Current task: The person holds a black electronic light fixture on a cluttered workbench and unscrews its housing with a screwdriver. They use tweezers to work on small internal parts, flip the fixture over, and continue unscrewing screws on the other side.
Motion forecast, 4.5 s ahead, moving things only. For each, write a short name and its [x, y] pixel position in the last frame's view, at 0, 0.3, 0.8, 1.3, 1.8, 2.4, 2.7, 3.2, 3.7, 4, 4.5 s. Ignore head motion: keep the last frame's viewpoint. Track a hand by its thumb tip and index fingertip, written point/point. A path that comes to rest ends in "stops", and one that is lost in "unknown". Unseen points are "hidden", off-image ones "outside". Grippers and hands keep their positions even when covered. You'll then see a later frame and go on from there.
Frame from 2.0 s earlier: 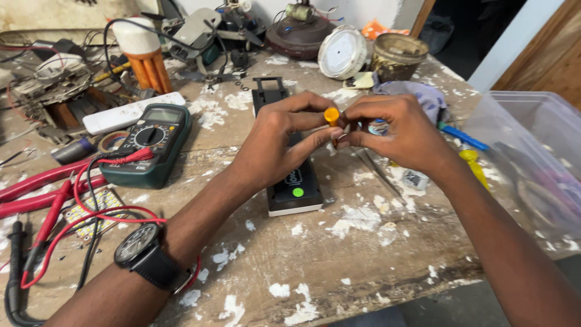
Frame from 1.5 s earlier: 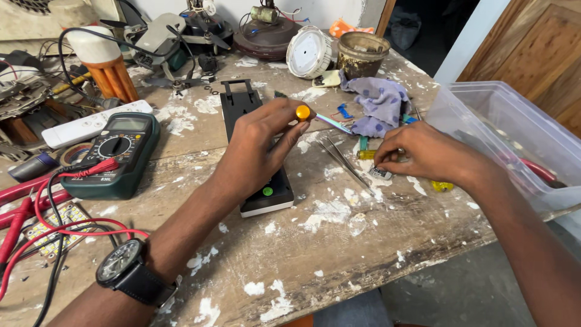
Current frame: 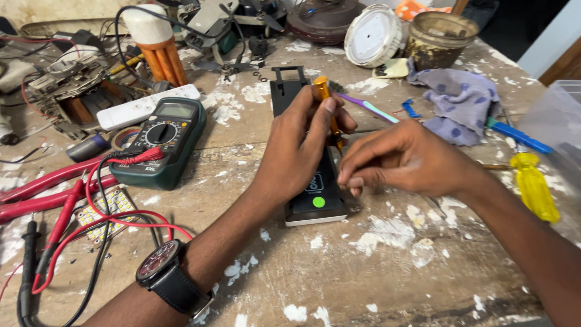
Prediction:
orange precision screwdriver: [330, 115] [329, 116] [330, 118] [331, 120] [331, 120] [349, 123] [360, 136] [368, 139] [367, 144] [367, 149] [362, 150]
left hand: [330, 102]/[339, 107] [331, 104]/[336, 109] [332, 107]/[337, 115] [334, 109]/[340, 116] [335, 109]/[340, 115] [350, 125]/[356, 109] [362, 139]/[370, 122] [336, 108]/[356, 117] [348, 120]/[357, 119] [352, 122]/[356, 125] [360, 126]/[356, 133]
right hand: [357, 187]/[343, 180] [356, 200]/[345, 195] [352, 202]/[341, 197] [353, 201]/[342, 194] [352, 200]/[344, 195] [361, 147]/[356, 127] [358, 155]/[351, 134] [371, 145]/[356, 143] [364, 159]/[355, 150] [364, 165]/[356, 155] [361, 172]/[352, 159]

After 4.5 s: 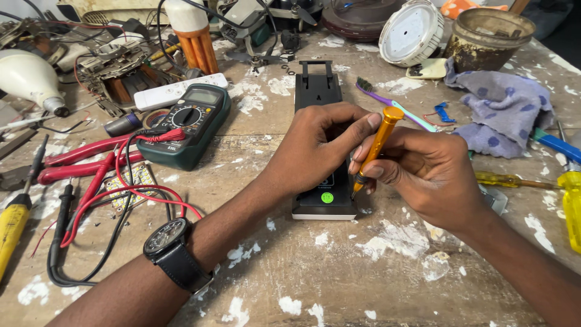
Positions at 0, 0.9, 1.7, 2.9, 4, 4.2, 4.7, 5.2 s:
orange precision screwdriver: [376, 147] [380, 150] [380, 155] [366, 140] [318, 148] [324, 150] [313, 150] [316, 145]
left hand: [375, 121]/[372, 130] [373, 122]/[370, 135] [342, 133]/[341, 122] [334, 163]/[345, 99] [331, 149]/[338, 103] [325, 134]/[334, 103] [325, 126]/[332, 106] [325, 90]/[333, 95]
right hand: [372, 170]/[364, 156] [369, 176]/[368, 159] [352, 195]/[367, 181] [360, 158]/[344, 151] [317, 176]/[303, 168] [326, 176]/[308, 166] [299, 186]/[303, 172] [299, 182]/[307, 168]

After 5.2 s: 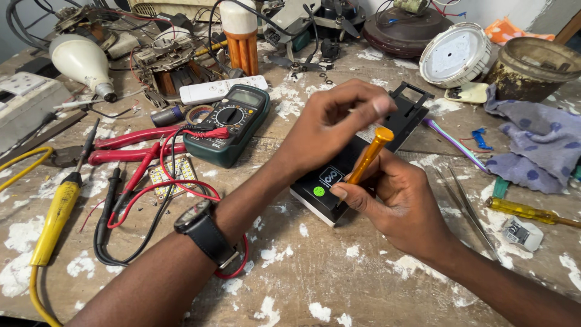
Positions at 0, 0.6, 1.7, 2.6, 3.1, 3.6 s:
orange precision screwdriver: [365, 162] [360, 175] [357, 167] [363, 166] [358, 167] [356, 163]
left hand: [384, 111]/[388, 115] [384, 159]/[383, 149] [349, 133]/[373, 145] outside [295, 171]/[293, 129] [352, 178]/[349, 165]
right hand: [344, 194]/[352, 182] [345, 199]/[349, 180] [353, 187]/[344, 188] [349, 194]/[346, 195] [350, 192]/[341, 181] [349, 184]/[343, 186]

